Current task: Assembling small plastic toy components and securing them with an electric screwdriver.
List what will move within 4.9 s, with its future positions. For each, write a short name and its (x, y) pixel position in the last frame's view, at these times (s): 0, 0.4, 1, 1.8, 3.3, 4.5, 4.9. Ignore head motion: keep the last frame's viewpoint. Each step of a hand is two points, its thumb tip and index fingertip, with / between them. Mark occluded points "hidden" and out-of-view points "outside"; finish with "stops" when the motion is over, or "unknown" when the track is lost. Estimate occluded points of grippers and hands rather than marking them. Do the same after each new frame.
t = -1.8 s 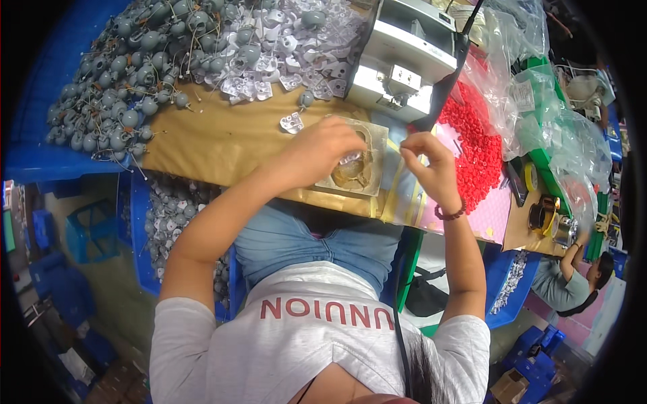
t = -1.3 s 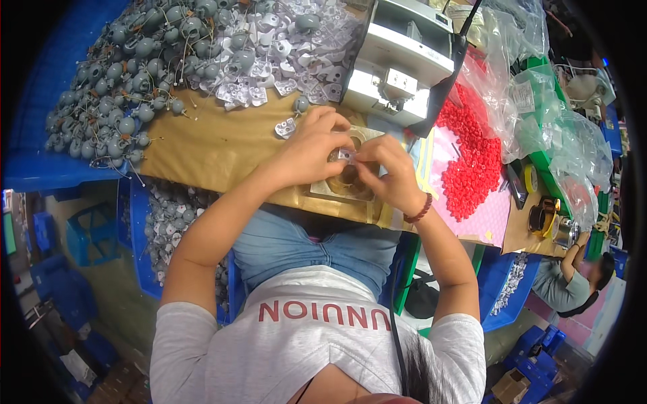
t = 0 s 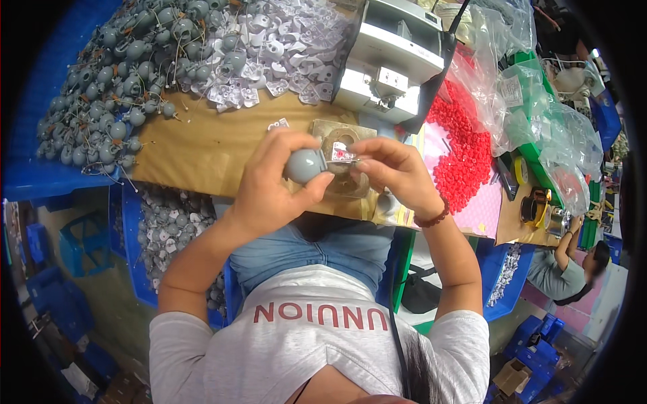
black electric screwdriver: (432, 85) (432, 85) (432, 85) (432, 85) (465, 34) (457, 61) (421, 43)
grey ball part with cords: (304, 166) (314, 184) (339, 162) (372, 134) hidden hidden hidden
left hand: (321, 179)/(314, 147) (323, 192)/(319, 171) (322, 177)/(337, 153) (326, 176)/(341, 156) (341, 158)/(346, 139) stops
right hand: (359, 169)/(346, 149) (352, 165)/(343, 152) (365, 174)/(350, 154) (374, 145)/(376, 121) (404, 38)/(412, 48) (392, 59)/(416, 53) (386, 36)/(393, 43)

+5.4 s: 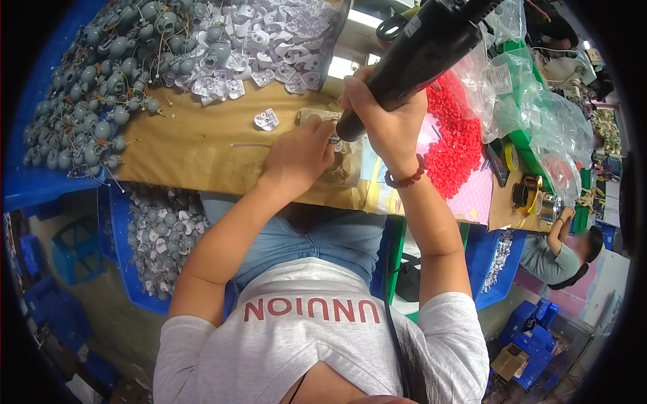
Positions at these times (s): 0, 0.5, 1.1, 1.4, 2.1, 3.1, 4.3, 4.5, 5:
black electric screwdriver: (412, 61) (416, 93) (453, 81) (424, 71) stops
white plastic toy shell: (335, 139) (335, 143) (336, 148) (304, 173) (237, 229) hidden hidden hidden hidden
grey ball part with cords: hidden hidden (340, 136) (338, 136) (234, 217) hidden hidden hidden hidden
white plastic toy shell: (266, 119) (266, 119) (266, 119) (266, 119) (266, 119) (252, 134) (331, 142) stops
left hand: (331, 147)/(329, 129) (328, 148)/(330, 131) (331, 152)/(333, 131) (328, 152)/(334, 131) (229, 229)/(235, 206) (248, 143)/(254, 130) (332, 154)/(340, 122) (258, 44)/(255, 19) outside
right hand: (345, 87)/(362, 61) (337, 122)/(362, 83) (448, 84)/(454, 81) (339, 121)/(337, 117) (375, 136)/(373, 126) (372, 150)/(369, 144) (440, 124)/(440, 120) (446, 124)/(446, 121) (410, 133)/(409, 123)

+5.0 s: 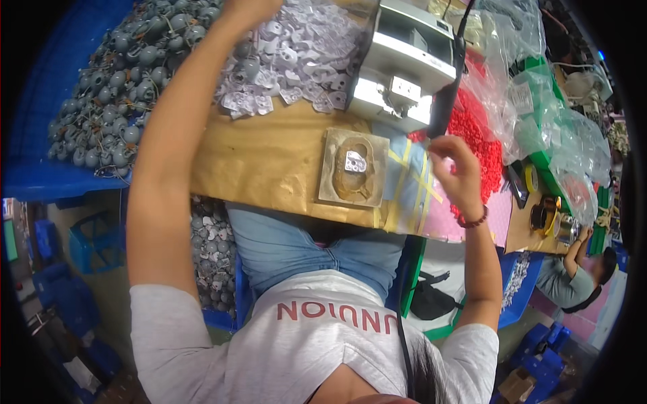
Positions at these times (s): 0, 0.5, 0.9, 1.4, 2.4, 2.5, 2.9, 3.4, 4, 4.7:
grey ball part with cords: hidden hidden (296, 216) (331, 226) (331, 196) (327, 191) (368, 175) (410, 158) (361, 151) (364, 150)
left hand: (258, 15)/(257, 1) (307, 21)/outside (294, 276)/(322, 182) (330, 245)/(347, 208) (334, 206)/(344, 190) (330, 201)/(340, 184) (339, 183)/(351, 164) (336, 182)/(355, 163) (337, 182)/(348, 167) (352, 167)/(358, 148)
right hand: (431, 156)/(431, 146) (364, 177)/(355, 164) (359, 176)/(355, 166) (366, 187)/(366, 158) (367, 183)/(359, 170) (367, 185)/(360, 174) (377, 181)/(368, 171) (400, 163)/(405, 148) (354, 161)/(370, 148) (441, 92)/(458, 79)

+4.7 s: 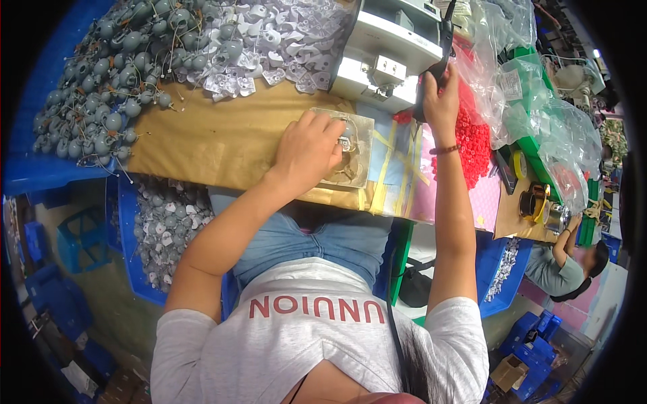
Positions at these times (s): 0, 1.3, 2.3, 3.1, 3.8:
black electric screwdriver: (435, 73) (421, 58) (425, 104) (429, 75) (429, 75)
right hand: (426, 74)/(444, 61) (353, 82)/(376, 67) (345, 121)/(354, 108) (357, 130)/(357, 122) (361, 102)/(354, 96)

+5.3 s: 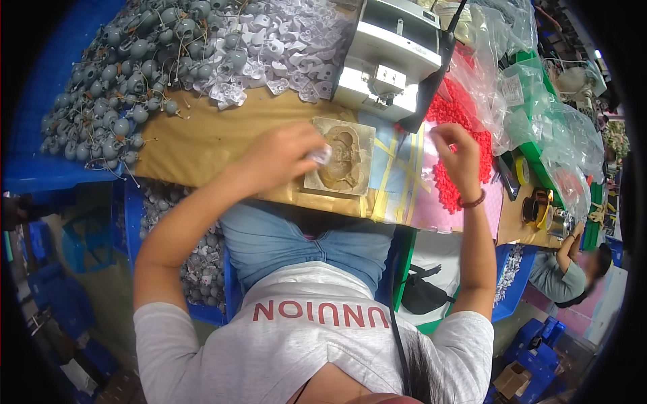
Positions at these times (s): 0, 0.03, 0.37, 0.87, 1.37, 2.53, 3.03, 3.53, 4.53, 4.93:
white plastic toy shell: (320, 156) (329, 157) (338, 149) (335, 147) (340, 148) (337, 147) (336, 147) (343, 149) stops
grey ball part with cords: hidden hidden hidden hidden hidden (317, 186) (353, 175) (384, 165) (367, 131) (347, 138)
left hand: (312, 163)/(318, 151) (323, 168)/(329, 155) (337, 159)/(347, 132) outside outside (323, 193)/(326, 181) (316, 184)/(330, 169) (324, 172)/(343, 151) (327, 167)/(340, 152) (326, 168)/(337, 155)
right hand: (433, 139)/(433, 133) (423, 141)/(425, 134) (352, 161)/(349, 153) (347, 165)/(342, 153) (391, 132)/(388, 119) (351, 163)/(344, 151) (354, 178)/(344, 152) (386, 175)/(380, 150) (369, 131)/(365, 135) (335, 145)/(358, 141)

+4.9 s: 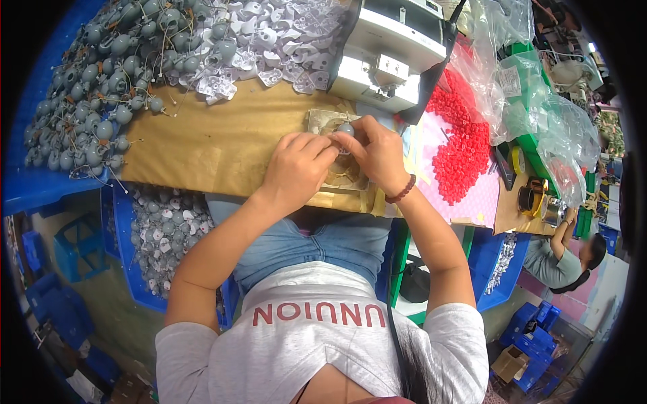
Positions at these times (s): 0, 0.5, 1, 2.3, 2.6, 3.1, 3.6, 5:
black electric screwdriver: (432, 79) (432, 79) (432, 79) (420, 33) (422, 56) (430, 77) (434, 96) (434, 84)
left hand: (323, 164)/(335, 150) (334, 152)/(338, 128) stops
right hand: (332, 139)/(355, 134) (335, 137)/(356, 106) (358, 156)/(362, 146) (376, 32)/(385, 31) (365, 63)/(393, 43) (355, 99)/(394, 56) (349, 120)/(385, 70) (351, 101)/(347, 102)

